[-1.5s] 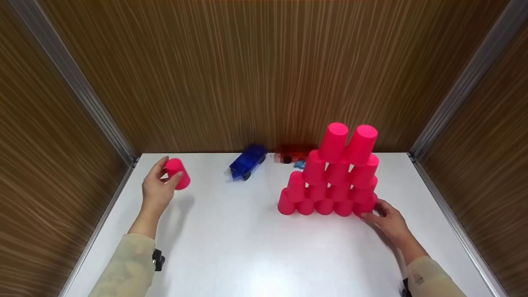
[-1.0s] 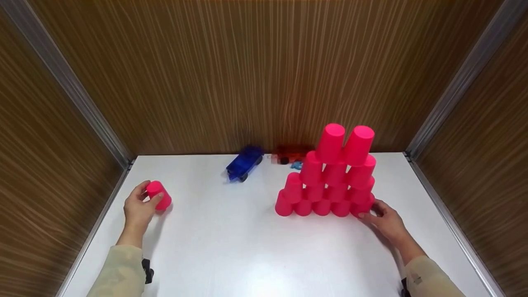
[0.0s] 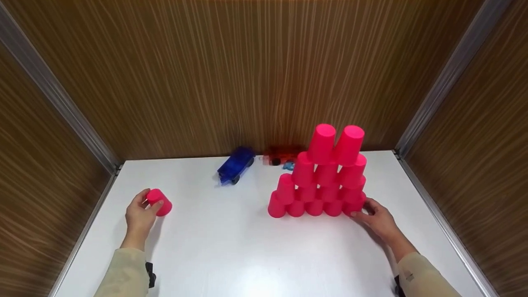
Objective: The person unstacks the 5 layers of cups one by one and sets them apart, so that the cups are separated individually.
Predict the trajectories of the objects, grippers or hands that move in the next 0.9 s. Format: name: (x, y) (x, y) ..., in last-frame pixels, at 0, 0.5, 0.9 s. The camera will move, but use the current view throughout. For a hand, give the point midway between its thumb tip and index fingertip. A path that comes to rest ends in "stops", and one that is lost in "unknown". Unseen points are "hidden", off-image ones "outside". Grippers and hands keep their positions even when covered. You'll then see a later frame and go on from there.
left hand: (159, 194) (153, 192) (152, 176)

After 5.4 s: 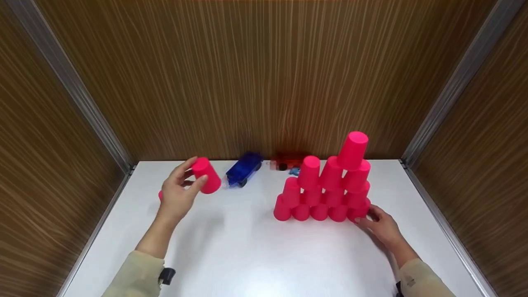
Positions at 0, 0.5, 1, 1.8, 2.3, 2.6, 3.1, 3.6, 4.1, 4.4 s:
pink plastic cup: (206, 175) (176, 196) (162, 211) (161, 216) (162, 215) stops
left hand: (207, 166) (173, 183) (158, 201) (158, 210) (160, 209) (159, 209) (159, 207) (157, 195) (188, 169) (226, 155)

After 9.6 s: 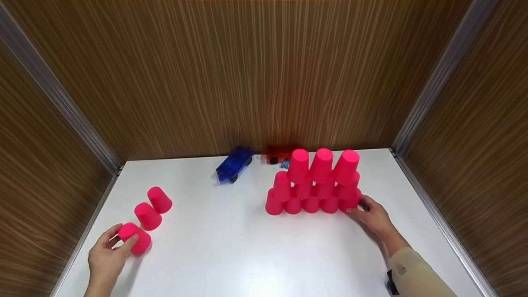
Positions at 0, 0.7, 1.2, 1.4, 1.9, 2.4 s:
left hand: (134, 226) (133, 227) (133, 225) (133, 224) (130, 216) (154, 188)

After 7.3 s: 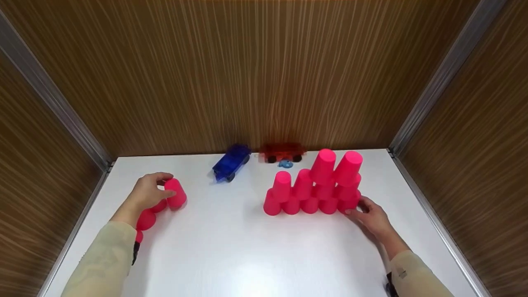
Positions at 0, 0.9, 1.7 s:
left hand: (179, 183) (178, 187) (193, 161)

